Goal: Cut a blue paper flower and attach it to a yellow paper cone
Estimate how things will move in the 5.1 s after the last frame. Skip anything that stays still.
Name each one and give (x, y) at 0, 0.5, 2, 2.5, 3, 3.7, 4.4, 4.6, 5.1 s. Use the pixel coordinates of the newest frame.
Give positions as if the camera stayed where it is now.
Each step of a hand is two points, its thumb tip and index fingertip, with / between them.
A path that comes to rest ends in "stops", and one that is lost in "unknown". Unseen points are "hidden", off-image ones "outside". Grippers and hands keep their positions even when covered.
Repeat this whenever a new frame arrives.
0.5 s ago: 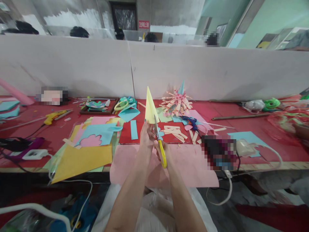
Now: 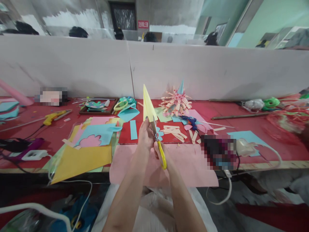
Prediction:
left hand: (147, 117)/(149, 118) (146, 119)/(148, 118) (140, 116)/(143, 113) (145, 119)/(147, 116) stops

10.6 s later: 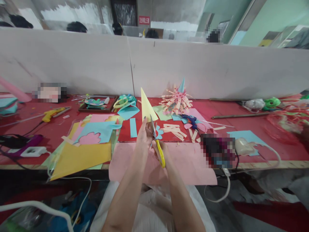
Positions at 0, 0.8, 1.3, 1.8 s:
left hand: (146, 117)/(149, 117) (141, 116)/(142, 114) (144, 118)/(146, 116) (143, 117)/(145, 115)

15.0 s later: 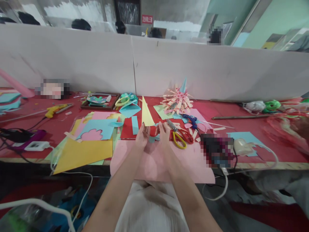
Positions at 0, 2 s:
yellow paper cone: (146, 115) (154, 116)
left hand: (143, 123)/(143, 120) (157, 128)/(156, 124)

